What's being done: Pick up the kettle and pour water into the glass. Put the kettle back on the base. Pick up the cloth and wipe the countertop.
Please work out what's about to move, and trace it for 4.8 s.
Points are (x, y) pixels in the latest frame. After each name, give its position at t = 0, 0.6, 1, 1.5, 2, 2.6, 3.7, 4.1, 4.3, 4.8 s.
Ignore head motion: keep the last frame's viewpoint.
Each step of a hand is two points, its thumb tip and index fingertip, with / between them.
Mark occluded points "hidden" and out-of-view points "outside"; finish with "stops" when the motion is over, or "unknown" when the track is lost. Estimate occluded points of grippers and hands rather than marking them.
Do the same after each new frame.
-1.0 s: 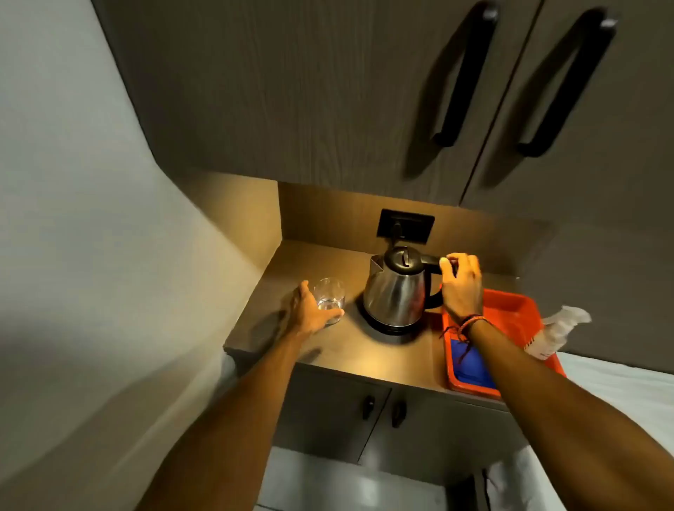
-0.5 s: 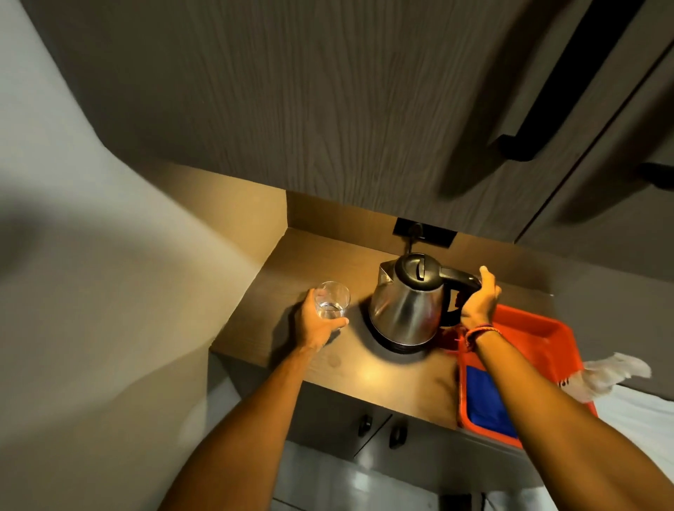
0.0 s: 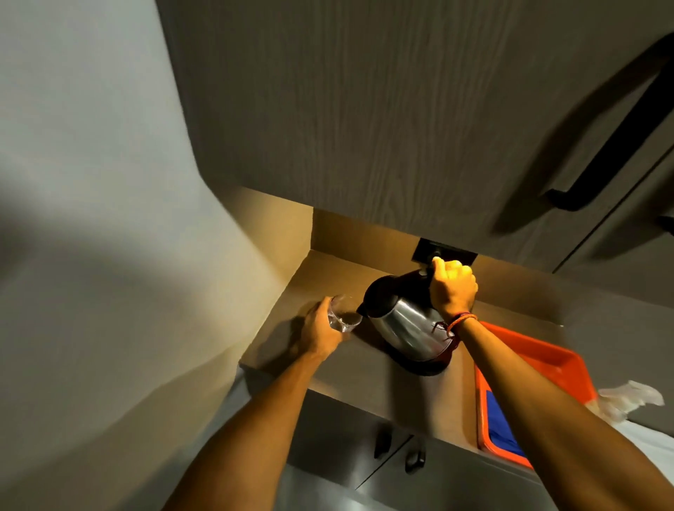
stainless steel electric kettle: (409, 320) (387, 318) (385, 317) (392, 313) (420, 318) (431, 326) stops
clear drinking glass: (343, 315) (336, 324) (337, 323) (343, 321) (357, 312) (361, 318) (359, 323) (359, 323) (359, 323) (362, 316)
folded blue cloth: (504, 426) (504, 426) (504, 426) (504, 426) (504, 426) (504, 426) (512, 399) (400, 375) (362, 373) (353, 374)
left hand: (347, 334)/(335, 301) (347, 343)/(335, 312) (346, 343)/(336, 313) (350, 344)/(340, 313) (367, 336)/(347, 298) (372, 342)/(351, 310) (495, 410)/(497, 402) (384, 372)/(384, 384) (348, 371)/(344, 387) (380, 340)/(353, 305)
right hand: (440, 271)/(438, 287) (392, 256)/(404, 286) (385, 257)/(399, 285) (392, 253)/(405, 282) (462, 267)/(457, 292) (494, 303)/(486, 313) (525, 397)/(529, 406) (410, 373)/(416, 368) (367, 376)/(386, 356) (350, 381)/(364, 353)

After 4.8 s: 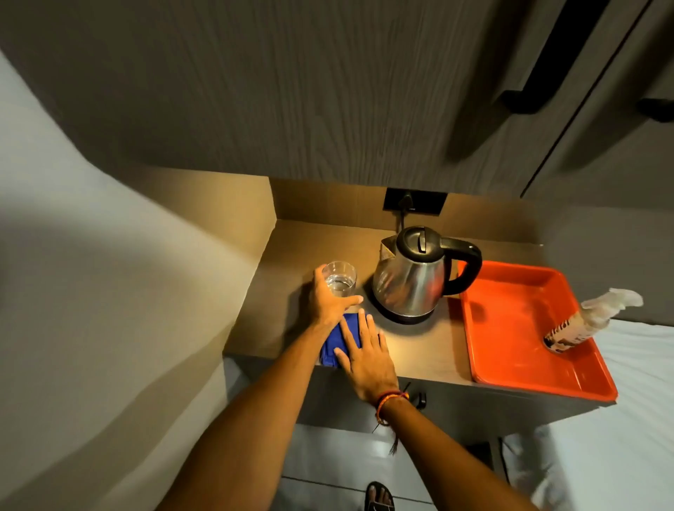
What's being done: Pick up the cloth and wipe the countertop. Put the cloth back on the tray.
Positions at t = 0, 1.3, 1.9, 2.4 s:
clear drinking glass: (339, 280) (305, 271) (327, 287) (327, 293)
folded blue cloth: (341, 339) (332, 330) (366, 343) (378, 342)
left hand: (361, 301)/(328, 271) (325, 288)/(299, 259) (346, 304)/(310, 273) (360, 327)/(350, 333)
right hand: (337, 348)/(347, 317) (326, 344)/(335, 313) (381, 332)/(384, 327) (389, 342)/(398, 344)

